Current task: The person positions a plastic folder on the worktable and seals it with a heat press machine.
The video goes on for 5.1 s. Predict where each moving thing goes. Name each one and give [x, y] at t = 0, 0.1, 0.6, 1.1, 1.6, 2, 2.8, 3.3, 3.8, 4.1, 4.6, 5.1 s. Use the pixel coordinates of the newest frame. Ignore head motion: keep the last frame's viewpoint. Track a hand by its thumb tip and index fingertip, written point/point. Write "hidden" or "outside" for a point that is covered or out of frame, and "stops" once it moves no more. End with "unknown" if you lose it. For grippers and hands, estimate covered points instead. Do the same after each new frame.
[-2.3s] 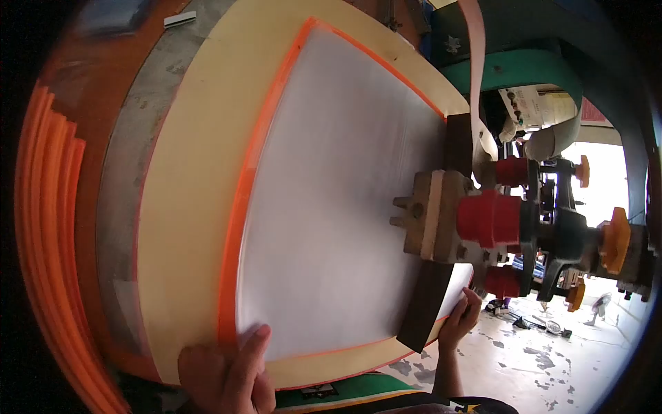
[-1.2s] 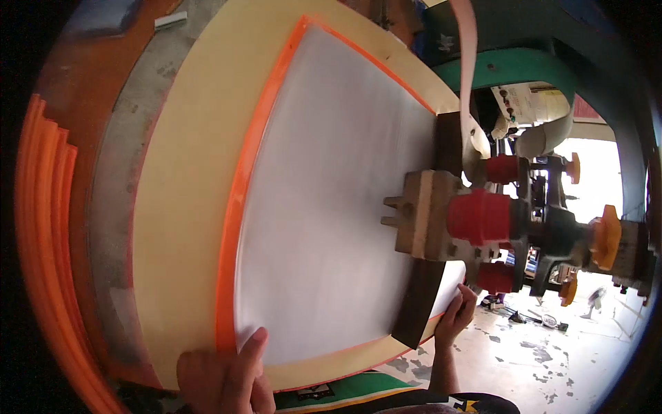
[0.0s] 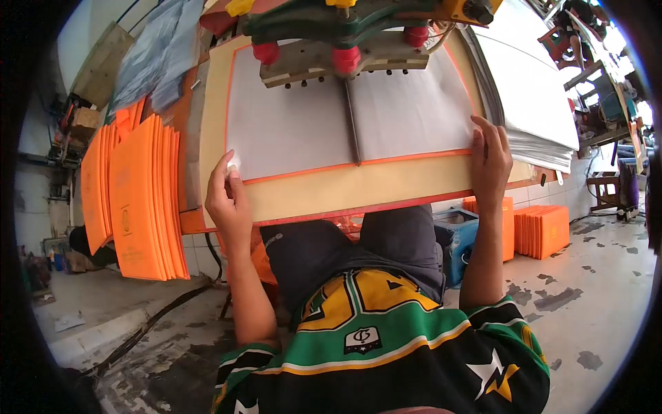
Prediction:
left hand: [231, 171]/[231, 153] [232, 172]/[230, 152] [233, 171]/[232, 154] [233, 170]/[228, 153] [229, 172]/[224, 156] [227, 174]/[219, 159] [310, 184]/[297, 153] [246, 189]/[238, 169] [235, 190]/[230, 171] stops
right hand: [479, 132]/[475, 119] [482, 132]/[478, 119] [478, 133]/[471, 124] [477, 136]/[472, 125] [479, 136]/[474, 125] [481, 134]/[475, 125] [412, 160]/[412, 135] [462, 161]/[461, 139] [474, 169]/[472, 144] [476, 174]/[474, 144] stops

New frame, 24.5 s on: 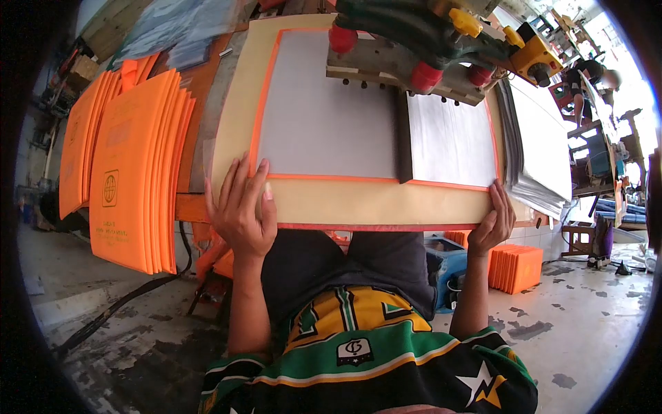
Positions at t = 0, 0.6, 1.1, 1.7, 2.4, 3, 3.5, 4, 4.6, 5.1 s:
left hand: [266, 190]/[265, 161] [268, 190]/[264, 164] [373, 179]/[377, 147] [385, 194]/[388, 157] [385, 195]/[387, 159] [384, 194]/[386, 160] [383, 191]/[387, 161] [383, 191]/[386, 159] [385, 192]/[383, 153] [386, 190]/[383, 151]
right hand: [494, 212]/[493, 184] [493, 209]/[493, 186] [442, 187]/[438, 153] [423, 183]/[417, 153] [423, 184]/[414, 157] [423, 182]/[414, 157] [424, 181]/[414, 157] [423, 179]/[414, 153] [424, 180]/[418, 147] [425, 179]/[423, 143]

